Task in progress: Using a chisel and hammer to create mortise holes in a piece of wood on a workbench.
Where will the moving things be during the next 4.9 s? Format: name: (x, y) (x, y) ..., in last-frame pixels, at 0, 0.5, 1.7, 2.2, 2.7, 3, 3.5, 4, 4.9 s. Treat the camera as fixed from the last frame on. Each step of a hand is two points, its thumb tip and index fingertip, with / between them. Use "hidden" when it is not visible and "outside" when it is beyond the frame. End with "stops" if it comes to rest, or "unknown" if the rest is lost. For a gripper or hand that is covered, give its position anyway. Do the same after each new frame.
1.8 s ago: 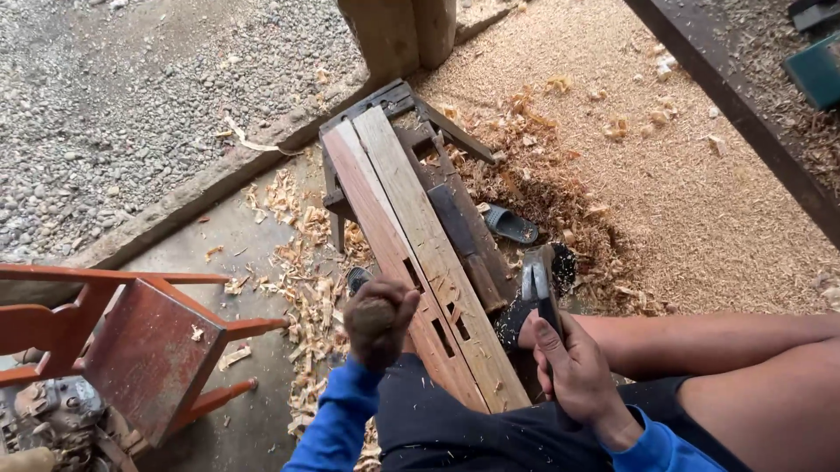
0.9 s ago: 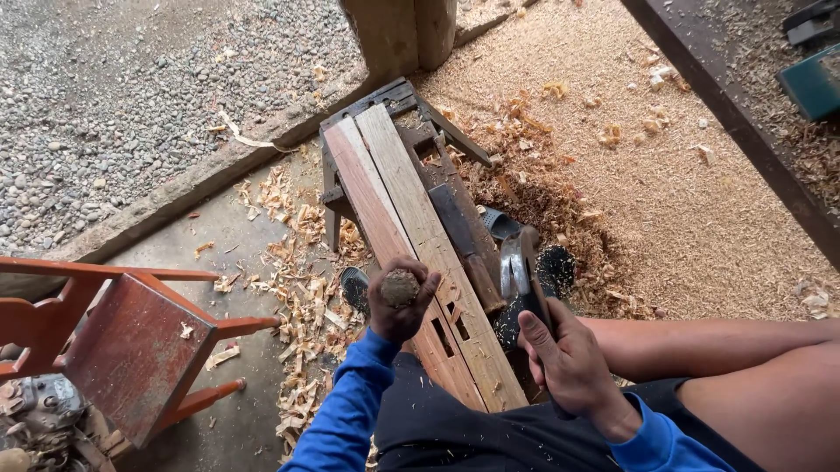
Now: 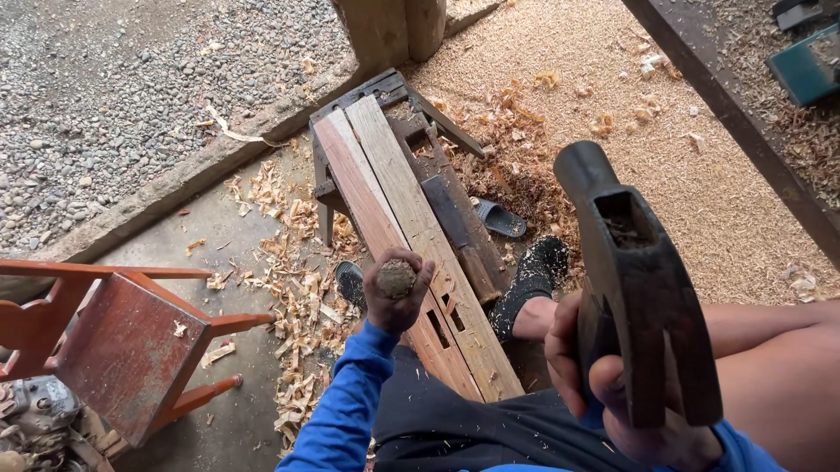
chisel with worn round handle: (396, 278) (366, 274) (430, 272) (428, 275) (376, 227) (435, 322) (344, 305) (404, 316) (380, 277)
claw hammer with black grip: (619, 308) (616, 295) (559, 292) (607, 267) (525, 299) (529, 309) (518, 323) (519, 324) (525, 318)
left hand: (430, 266)/(420, 269) (386, 253)/(377, 256) (460, 267)/(449, 264) (451, 277)/(443, 267) (395, 206)/(388, 212) (457, 369)/(469, 364) (379, 277)/(364, 281) (435, 305)/(428, 302) (415, 266)/(402, 265)
right hand: (608, 384)/(555, 334) (614, 365)/(556, 308) (539, 334)/(522, 310) (472, 321)/(496, 305) (516, 310)/(518, 316) (522, 325)/(517, 335) (509, 335)/(504, 328) (512, 335)/(505, 331) (520, 333)/(516, 337)

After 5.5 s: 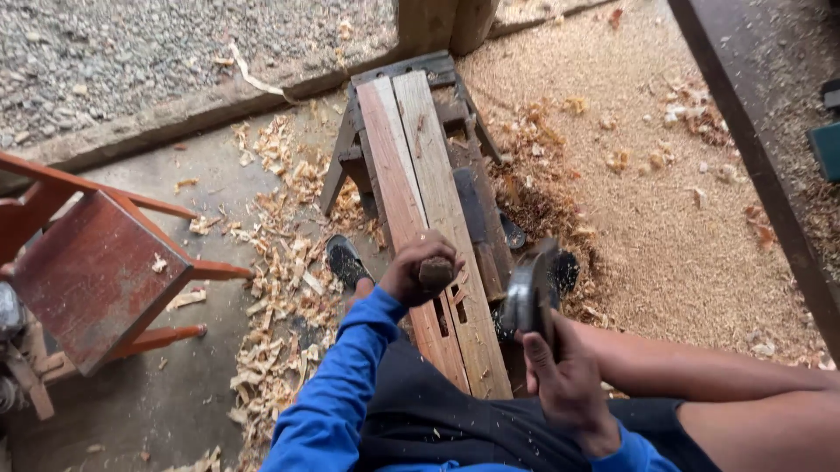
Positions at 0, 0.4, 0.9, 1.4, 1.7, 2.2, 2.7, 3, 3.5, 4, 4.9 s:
chisel with worn round handle: (433, 273) (419, 258) (406, 227) (387, 207) (377, 178) (423, 227) (372, 191) (370, 249) (454, 322) (455, 318) (440, 304)
claw hammer with black grip: (539, 315) (481, 276) (555, 329) (536, 332) (526, 327) (530, 325) (542, 346) (540, 347) (554, 342) (548, 344) (482, 421)
left hand: (462, 263)/(447, 256) (449, 268)/(447, 259) (438, 210)/(421, 217) (386, 145)/(390, 152) (395, 156)/(390, 165) (440, 198)/(417, 193) (394, 152)/(395, 169) (404, 261)/(387, 247) (474, 357)/(494, 348) (480, 361)/(498, 348) (475, 334)/(460, 329)
right hand: (532, 339)/(522, 330) (476, 299)/(500, 288) (545, 337)/(536, 344) (529, 333)/(517, 351) (524, 329)/(509, 350) (526, 326)/(511, 343) (540, 349)/(521, 366) (540, 343)/(518, 362) (552, 338)/(535, 355) (546, 344)/(533, 360) (513, 407)/(509, 385)

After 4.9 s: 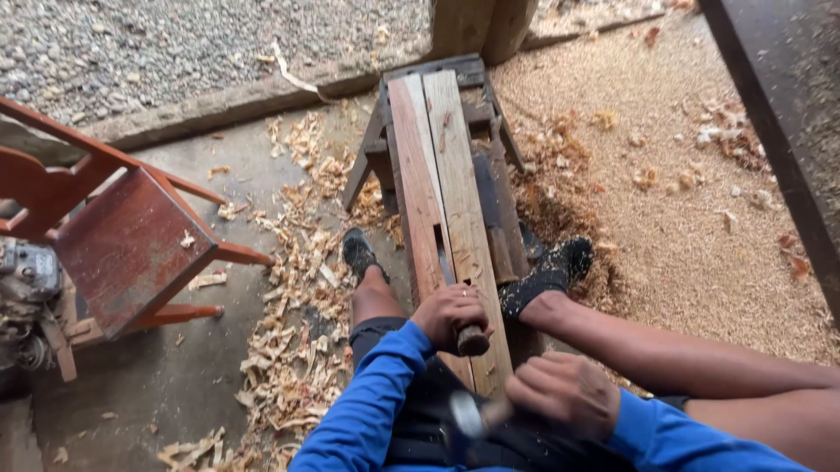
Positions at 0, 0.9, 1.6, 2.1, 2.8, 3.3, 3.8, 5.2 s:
chisel with worn round handle: (458, 300) (460, 301) (447, 217) (440, 230) (398, 249) (426, 226) (444, 213) (431, 179)
claw hammer with black grip: (492, 414) (523, 451) (524, 311) (581, 324) (589, 308) (574, 303) (495, 230) (580, 330)
left hand: (490, 332)/(476, 326) (481, 333)/(474, 325) (472, 241)/(464, 238) (457, 209)/(452, 217) (427, 237)/(420, 245) (454, 206)/(442, 210) (468, 208)/(455, 203) (456, 162)/(447, 165)
right hand: (523, 404)/(521, 382) (526, 403)/(528, 391) (515, 330)/(534, 319) (565, 338)/(563, 334) (571, 323)/(572, 326) (555, 322)/(551, 312) (507, 264)/(517, 248) (583, 327)/(564, 346)

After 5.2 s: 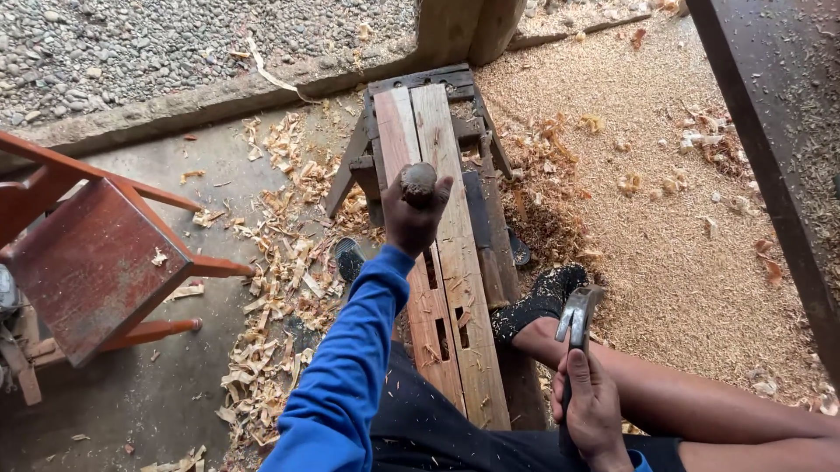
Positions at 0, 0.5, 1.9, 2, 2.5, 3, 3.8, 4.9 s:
chisel with worn round handle: (420, 195) (427, 188) (444, 203) (443, 184) (402, 197) (414, 208) (417, 288) (447, 360)
claw hammer with black grip: (575, 354) (565, 345) (569, 359) (565, 360) (563, 340) (550, 357) (546, 340) (558, 348)
left hand: (448, 178)/(437, 179) (454, 176)/(439, 168) (467, 183)/(456, 171) (464, 163)/(456, 160) (415, 140)/(419, 162) (441, 194)/(431, 189) (443, 279)/(432, 282) (485, 383)/(472, 377)
right hand: (579, 352)/(557, 368) (567, 346)/(550, 363) (572, 352)/(558, 373) (570, 353)/(556, 373) (570, 346)/(554, 366) (554, 350)/(538, 370) (548, 349)/(532, 370) (561, 357)/(541, 376)

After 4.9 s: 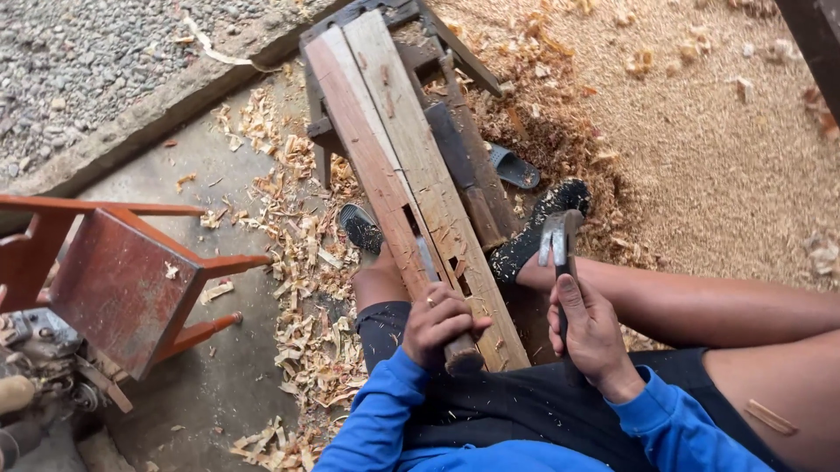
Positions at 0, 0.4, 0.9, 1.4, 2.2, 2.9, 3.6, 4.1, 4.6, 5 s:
chisel with worn round handle: (444, 309) (453, 294) (449, 286) (439, 278) (438, 274) (380, 189) (403, 212) (394, 180) (408, 158) (391, 151)
claw hammer with black grip: (562, 273) (568, 283) (540, 393) (501, 331) (500, 335) (539, 293) (456, 208) (579, 260) (581, 268) (579, 260)
left hand: (488, 323)/(471, 321) (483, 305)/(482, 298) (489, 298)/(474, 297) (480, 300)/(473, 296) (474, 283)/(460, 284) (408, 164)/(394, 175) (431, 197)/(419, 192) (414, 160)/(403, 170) (432, 138)/(404, 134) (410, 127)/(394, 120)
right hand: (565, 282)/(550, 305) (565, 297)/(555, 307) (535, 385)/(522, 347) (534, 360)/(531, 341) (518, 326)/(527, 314) (527, 311)/(536, 264) (457, 237)/(479, 219) (574, 270)/(558, 273) (577, 276)/(561, 283) (576, 265)/(561, 280)

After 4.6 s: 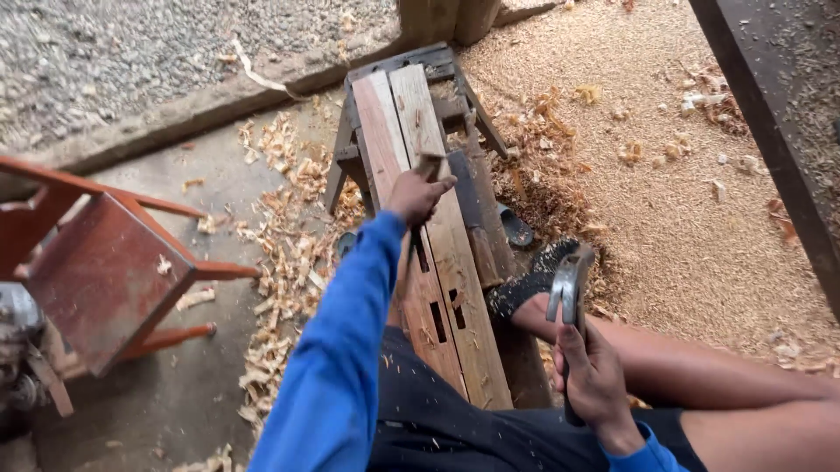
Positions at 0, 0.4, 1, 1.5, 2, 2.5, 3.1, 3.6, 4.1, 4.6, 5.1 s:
chisel with worn round handle: (423, 197) (415, 187) (387, 187) (392, 191) (420, 175) (421, 176) (430, 176) (433, 187) (442, 247) (430, 188) (434, 194)
claw hammer with black grip: (572, 321) (572, 314) (564, 326) (558, 325) (557, 326) (523, 153) (506, 65) (492, 44) (465, 108) (453, 136) (449, 127)
left hand: (448, 183)/(422, 175) (436, 169)/(421, 161) (388, 126)/(390, 146) (406, 160)/(396, 157) (445, 169)/(427, 151) (446, 155)/(427, 146) (445, 156)/(436, 149) (449, 164)/(442, 169) (471, 248)/(466, 238) (450, 162)/(447, 172) (452, 171)/(450, 180)
right hand: (568, 328)/(552, 334) (570, 317)/(553, 331) (563, 322)/(547, 334) (556, 320)/(546, 343) (559, 320)/(547, 343) (521, 170)/(520, 193) (463, 44)/(494, 79) (460, 38)/(474, 46) (458, 128)/(484, 139) (441, 139)/(468, 144) (438, 134)/(465, 133)

